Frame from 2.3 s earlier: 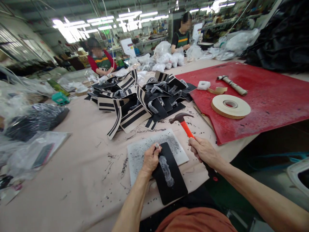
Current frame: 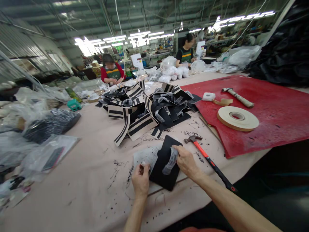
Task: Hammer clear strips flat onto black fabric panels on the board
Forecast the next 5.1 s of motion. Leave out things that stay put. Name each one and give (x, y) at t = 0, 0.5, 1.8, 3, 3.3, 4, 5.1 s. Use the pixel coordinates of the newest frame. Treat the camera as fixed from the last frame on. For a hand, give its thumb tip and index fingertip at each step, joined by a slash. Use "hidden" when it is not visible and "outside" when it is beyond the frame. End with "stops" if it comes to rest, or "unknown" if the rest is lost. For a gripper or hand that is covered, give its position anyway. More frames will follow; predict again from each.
claw hammer with orange and black handle: (207, 157) (207, 157) (207, 157) (205, 157) (202, 152) (194, 161) (202, 155)
small white-wrapped metal punch: (143, 166) hidden (154, 150) (164, 155) stops
left hand: (147, 162)/(146, 164) (146, 164)/(150, 167) (157, 150)/(157, 150) (166, 156)/(167, 154) stops
right hand: (176, 152)/(170, 147) (129, 151)/(128, 144) (182, 188)/(182, 195) (208, 163)/(208, 161) (199, 151)/(200, 157) (193, 159)/(198, 162) unknown

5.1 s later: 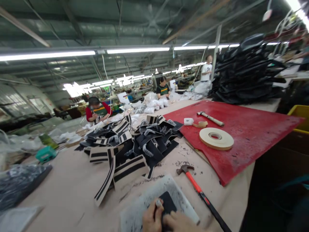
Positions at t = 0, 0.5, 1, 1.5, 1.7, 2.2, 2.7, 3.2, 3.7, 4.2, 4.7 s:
claw hammer with orange and black handle: (199, 190) (199, 190) (199, 190) (199, 190) (199, 190) (199, 190) (199, 190) (200, 192) (185, 198) (185, 204) (197, 191)
small white-wrapped metal punch: (158, 204) (154, 205) (150, 207) (145, 209) (146, 208) (149, 209) (152, 209) (155, 210) (156, 208) (158, 212) (157, 209)

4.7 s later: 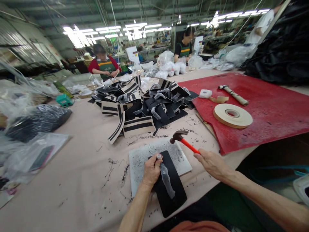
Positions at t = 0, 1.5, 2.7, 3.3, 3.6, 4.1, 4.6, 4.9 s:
claw hammer with orange and black handle: (198, 153) (205, 155) stops
small white-wrapped metal punch: (159, 157) (140, 163) (136, 164) (154, 152) (155, 152) (157, 151) (160, 153) (161, 152)
black fabric panel with clear-wrapped strip: (119, 128) (119, 128) (164, 178) (171, 177) (169, 175) (168, 175) (170, 178) (171, 179)
left hand: (160, 159)/(163, 159) (143, 161)/(143, 162) (139, 162)/(138, 163) (157, 151)/(157, 152) (157, 152)/(157, 153) (159, 151)/(159, 150) (161, 153)/(162, 152) (162, 153)/(164, 151)
right hand: (196, 155)/(199, 160) (97, 199)/(87, 189) (178, 176)/(172, 178) (185, 166)/(178, 168) (163, 176)/(163, 162) (163, 176)/(164, 164) (169, 173)/(167, 162) (207, 158)/(208, 155)

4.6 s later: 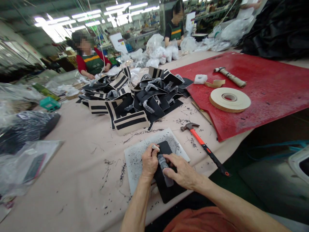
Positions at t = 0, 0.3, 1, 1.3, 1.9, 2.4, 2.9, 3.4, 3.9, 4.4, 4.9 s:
claw hammer with orange and black handle: (203, 144) (203, 144) (187, 151) (191, 144) (195, 143) (201, 142) stops
small white-wrapped metal punch: (155, 148) (156, 147) (157, 148) (157, 147) (157, 147) (157, 148) (152, 141) (131, 151) (149, 147) (152, 148) (155, 148)
black fabric panel with clear-wrapped strip: (168, 171) (168, 173) (168, 173) (168, 173) (168, 173) (166, 163) (165, 154) (168, 169) (167, 173) (167, 173) (168, 175)
left hand: (157, 148)/(158, 147) (157, 148)/(159, 146) (159, 149)/(161, 148) (159, 149)/(161, 148) (159, 149)/(162, 149) (159, 148)/(161, 148) (157, 139)/(156, 144) (135, 149)/(135, 150) (151, 146)/(152, 147) (154, 148)/(156, 148) (157, 150)/(159, 148)
right hand: (165, 168)/(163, 156) (204, 146)/(206, 143) (186, 154)/(190, 155) (186, 147)/(189, 151) (194, 146)/(197, 150) unknown

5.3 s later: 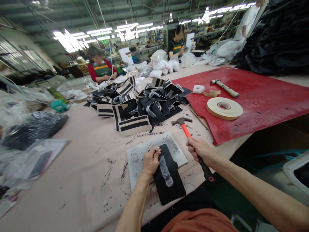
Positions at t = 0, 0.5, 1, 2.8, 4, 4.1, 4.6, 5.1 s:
claw hammer with orange and black handle: (191, 140) (188, 138) (184, 152) (199, 147) stops
small white-wrapped metal punch: (157, 149) (157, 149) (158, 150) hidden (136, 158) (136, 157) (141, 149) (152, 146)
black fabric panel with clear-wrapped strip: (134, 125) (134, 125) (134, 125) (134, 125) (164, 168) (163, 167) (163, 169) (165, 170)
left hand: (159, 150)/(161, 149) (159, 151)/(162, 150) (159, 152)/(162, 151) (135, 157)/(141, 158) (139, 157)/(138, 157) (140, 156)/(139, 156) (144, 149)/(144, 149) (153, 146)/(153, 145)
right hand: (188, 138)/(188, 145) (182, 141)/(183, 146) (181, 151)/(186, 154) (116, 165)/(114, 152) (171, 196)/(168, 193) (168, 196)/(167, 189) (156, 166)/(158, 157) (156, 167)/(158, 158)

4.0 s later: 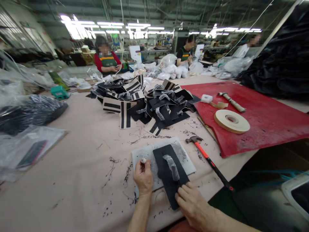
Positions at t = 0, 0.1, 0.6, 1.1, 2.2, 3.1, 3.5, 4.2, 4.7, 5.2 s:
claw hammer with orange and black handle: (207, 157) (207, 157) (207, 157) (207, 157) (207, 156) (206, 141) (201, 151) (209, 156) stops
small white-wrapped metal punch: (143, 161) (144, 160) (150, 152) (160, 150) (165, 152) (165, 152) (166, 152) (165, 153) (167, 153) (151, 148)
black fabric panel with clear-wrapped strip: (172, 175) (172, 174) (171, 176) (173, 178) (174, 179) (174, 179) (174, 179) (173, 181) (171, 177) (174, 168)
left hand: (148, 160)/(145, 160) (149, 159)/(146, 159) (154, 152)/(152, 152) (162, 150)/(162, 149) (167, 154)/(168, 153) (166, 155)/(169, 154) (167, 155)/(169, 154) (167, 154)/(168, 154) (171, 154)/(169, 155) (154, 146)/(151, 145)
right hand: (181, 207)/(177, 204) (178, 206)/(177, 199) (164, 172)/(166, 163) (165, 173)/(166, 163) (203, 153)/(205, 158) (200, 148)/(200, 153) (199, 153)/(201, 160) (170, 170)/(165, 168) (171, 170)/(166, 167) (178, 159)/(172, 155)

